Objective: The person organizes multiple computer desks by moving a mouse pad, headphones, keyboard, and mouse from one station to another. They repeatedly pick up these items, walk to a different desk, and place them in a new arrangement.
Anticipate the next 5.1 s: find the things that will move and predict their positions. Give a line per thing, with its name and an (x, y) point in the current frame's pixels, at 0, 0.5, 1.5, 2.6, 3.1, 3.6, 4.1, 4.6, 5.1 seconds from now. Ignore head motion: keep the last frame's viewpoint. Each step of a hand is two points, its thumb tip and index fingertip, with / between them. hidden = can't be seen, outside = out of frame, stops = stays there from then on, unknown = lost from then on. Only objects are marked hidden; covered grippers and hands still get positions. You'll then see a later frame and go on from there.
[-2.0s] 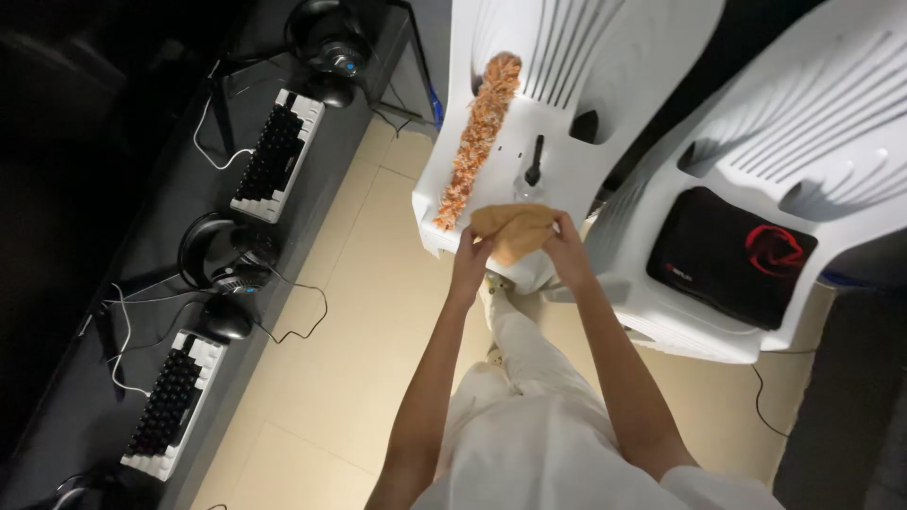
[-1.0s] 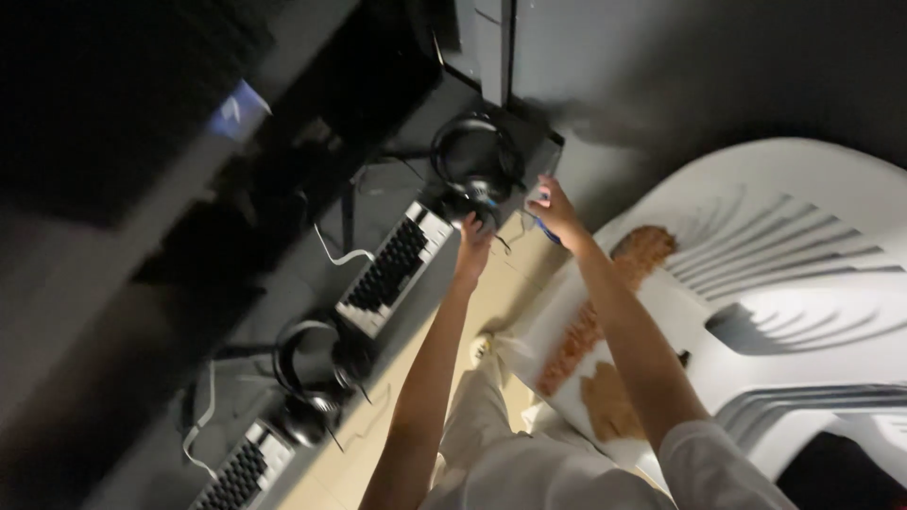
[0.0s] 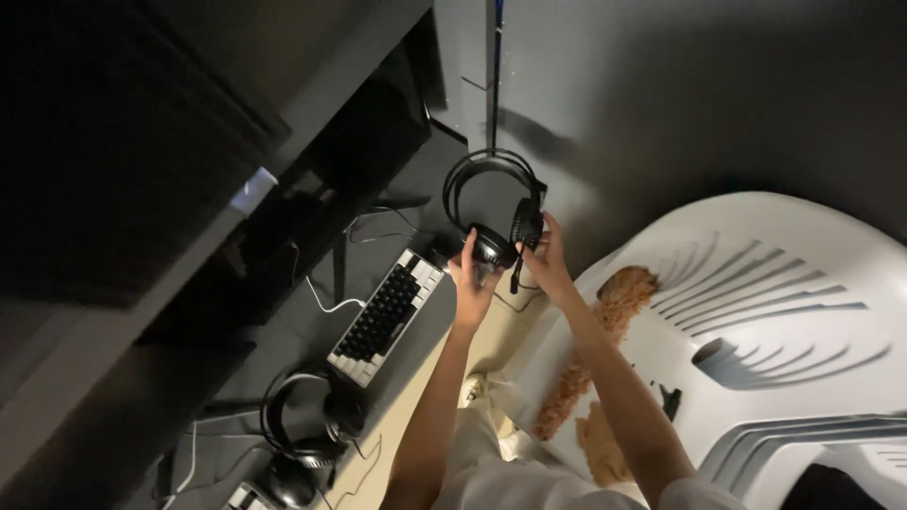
black headset: (493, 207) outside hidden hidden hidden hidden hidden hidden hidden
black mouse pad with red logo: (836, 490) (836, 490) (836, 490) (836, 490) (836, 490) (836, 490) outside outside outside
left hand: (502, 270)/(472, 234) outside unknown
right hand: (519, 245)/(545, 212) outside unknown

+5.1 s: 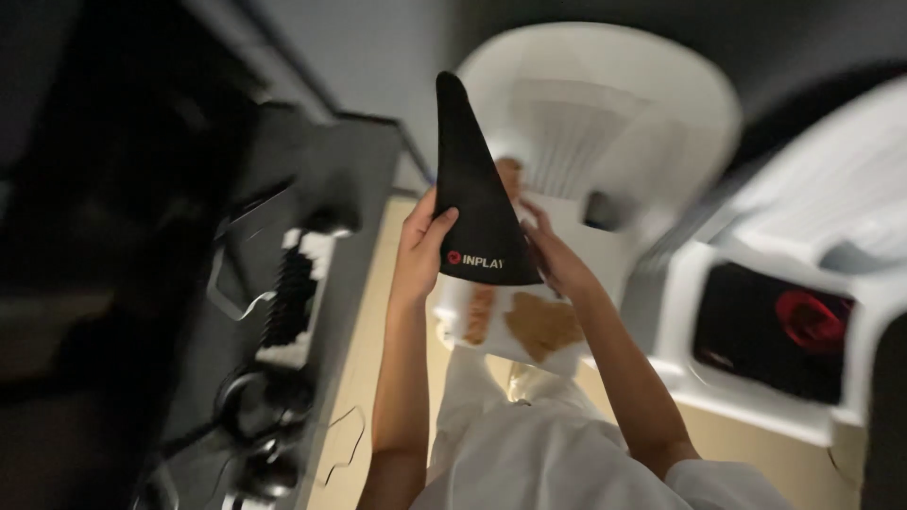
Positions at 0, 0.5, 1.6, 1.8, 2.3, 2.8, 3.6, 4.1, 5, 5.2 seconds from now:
black mouse pad with red logo: (479, 198) (198, 163) (156, 88) (159, 87) (167, 91) (171, 94) (182, 103) (166, 104) (149, 108) (145, 107)
black and white keyboard: (295, 299) (295, 299) (295, 299) (295, 299) (295, 299) (295, 299) (295, 299) (295, 299) (116, 202) (119, 201)
black wired mouse: (329, 220) hidden (231, 177) (233, 176) (203, 139) (228, 147) (245, 164) stops
left hand: (454, 210)/(457, 178) (189, 192)/(186, 188) (175, 160)/(165, 135) (182, 161)/(170, 132) (137, 121)/(111, 88) (182, 132)/(166, 102) (223, 153)/(222, 154) (204, 152)/(207, 153) (158, 169)/(114, 143) (162, 171)/(116, 142)
right hand: (529, 223)/(522, 205) (228, 147)/(218, 134) (188, 126)/(170, 104) (201, 146)/(173, 121) (200, 145)/(185, 133) (198, 151)/(188, 136) (216, 109)/(213, 108) (197, 112)/(194, 110) (167, 174)/(159, 163) (164, 175)/(156, 164)

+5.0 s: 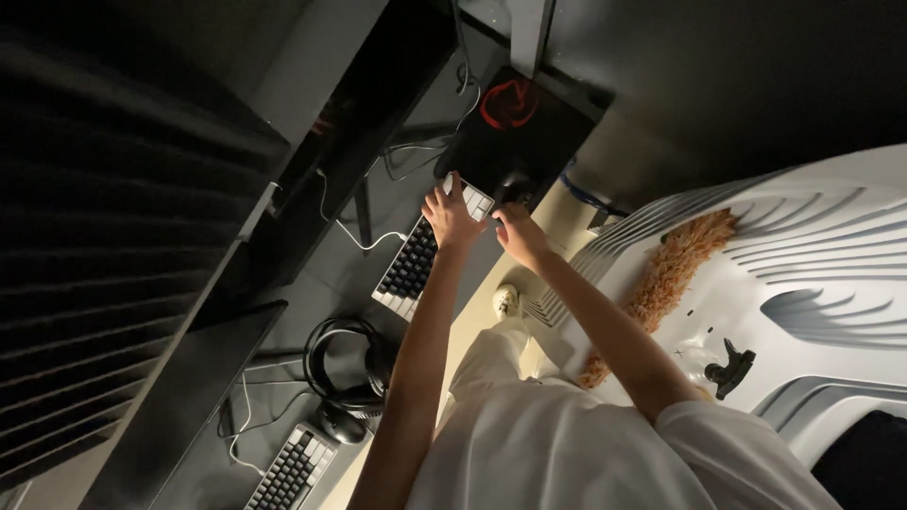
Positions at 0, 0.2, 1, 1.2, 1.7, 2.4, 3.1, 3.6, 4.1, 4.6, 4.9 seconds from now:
black mouse pad with red logo: (517, 139) (518, 139) (516, 150) (516, 150) (507, 160) (490, 183) (478, 201) (478, 201) (485, 197) stops
black and white keyboard: (428, 248) (430, 245) (426, 253) (428, 251) (424, 264) (394, 284) (388, 292) (393, 295) (398, 293) stops
black wired mouse: (510, 184) (510, 184) (502, 168) (502, 168) (473, 214) stops
left hand: (485, 215)/(453, 169) (488, 219)/(454, 167) (487, 223)/(452, 173) (488, 222)/(454, 173) (463, 263)/(422, 218) (427, 286)/(382, 241) (425, 293)/(382, 246) (429, 293)/(389, 247) (435, 296)/(397, 246) (438, 292)/(402, 242) (441, 292)/(405, 243)
right hand: (498, 230)/(497, 214) (498, 234)/(496, 218) (503, 191)/(498, 156) (504, 188)/(501, 156) (490, 238)/(493, 230) (457, 250)/(460, 247) (452, 268)/(452, 265) (450, 267)/(452, 264) (503, 248)/(508, 253) (503, 246)/(510, 248) (510, 236)/(514, 241)

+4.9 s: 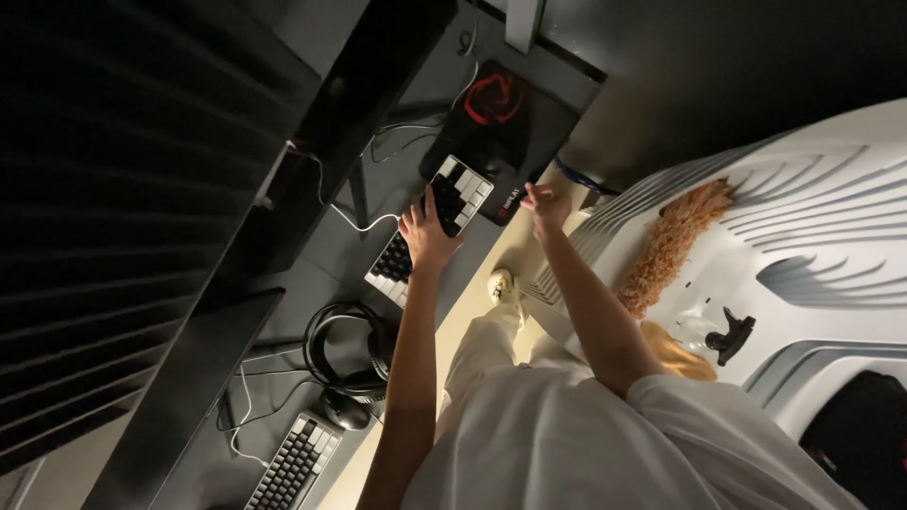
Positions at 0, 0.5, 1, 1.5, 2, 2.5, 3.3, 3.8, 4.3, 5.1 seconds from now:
black mouse pad with red logo: (500, 139) (502, 139) (502, 140) (519, 145) stops
black mouse pad with red logo: (857, 438) (857, 438) (857, 438) (857, 438) (857, 438) (857, 438) (857, 438) (857, 438) outside outside
black and white keyboard: (428, 231) (430, 230) (432, 230) (431, 231) (432, 232) (440, 247) (464, 243) stops
black wired mouse: (490, 157) (490, 157) (490, 157) (494, 154) (488, 150) (511, 164) stops
left hand: (462, 238)/(426, 185) (461, 239)/(427, 185) (461, 236)/(427, 185) (463, 235)/(428, 184) (465, 236)/(428, 185) (474, 247)/(436, 200) outside outside outside outside
right hand: (526, 182)/(531, 187) (524, 192)/(531, 193) (516, 206)/(521, 206) (494, 173)/(487, 147) (491, 167)/(486, 141) (507, 201)/(513, 165) outside outside outside outside

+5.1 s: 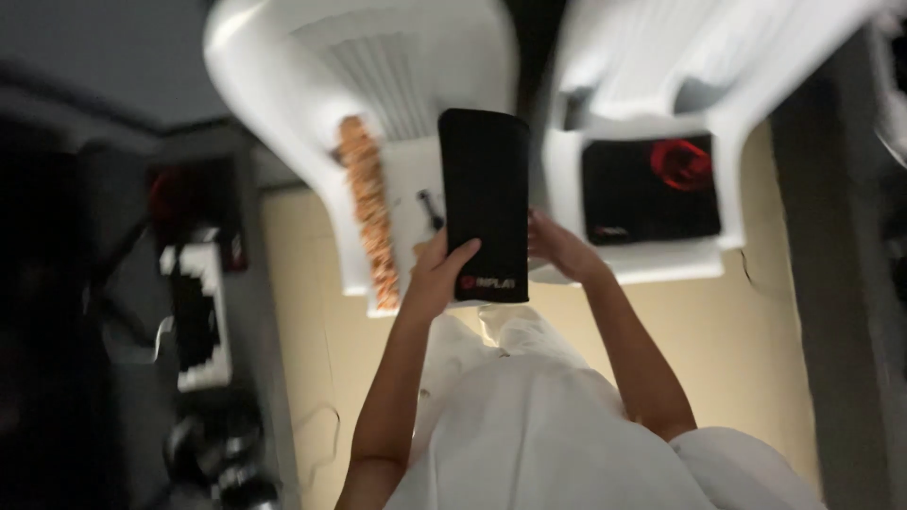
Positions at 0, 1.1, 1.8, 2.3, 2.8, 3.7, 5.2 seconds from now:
black headset: (215, 446) outside outside outside outside outside hidden
black mouse pad with red logo: (486, 205) outside outside outside stops
left hand: (476, 242)/(477, 223) outside outside outside outside outside outside
right hand: (536, 212)/(518, 203) outside outside outside outside outside outside

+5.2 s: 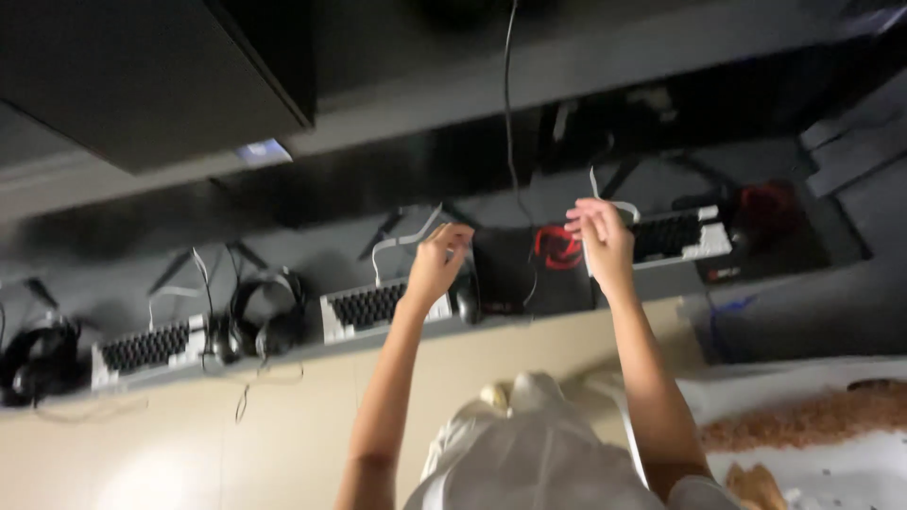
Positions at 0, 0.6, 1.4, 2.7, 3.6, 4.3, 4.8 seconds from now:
black mouse pad with red logo: (534, 269) (527, 274) (528, 271) (501, 284) (518, 280) stops
black and white keyboard: (380, 307) (380, 307) (380, 307) (380, 307) (406, 305) (408, 307) (399, 311)
black wired mouse: (466, 295) (459, 304) (473, 304) (477, 283) (504, 287) stops
left hand: (460, 245)/(468, 232) (472, 330)/(468, 286) (509, 318)/(466, 284) (507, 293)/(475, 271) (371, 331)/(350, 323) (374, 333)/(355, 322) (419, 336)/(421, 325)
right hand: (583, 217)/(580, 205) (512, 331)/(507, 301) (516, 305)/(518, 294) (511, 341)/(495, 324) (475, 298)/(490, 292) (475, 297)/(485, 301) (511, 296)/(511, 285)

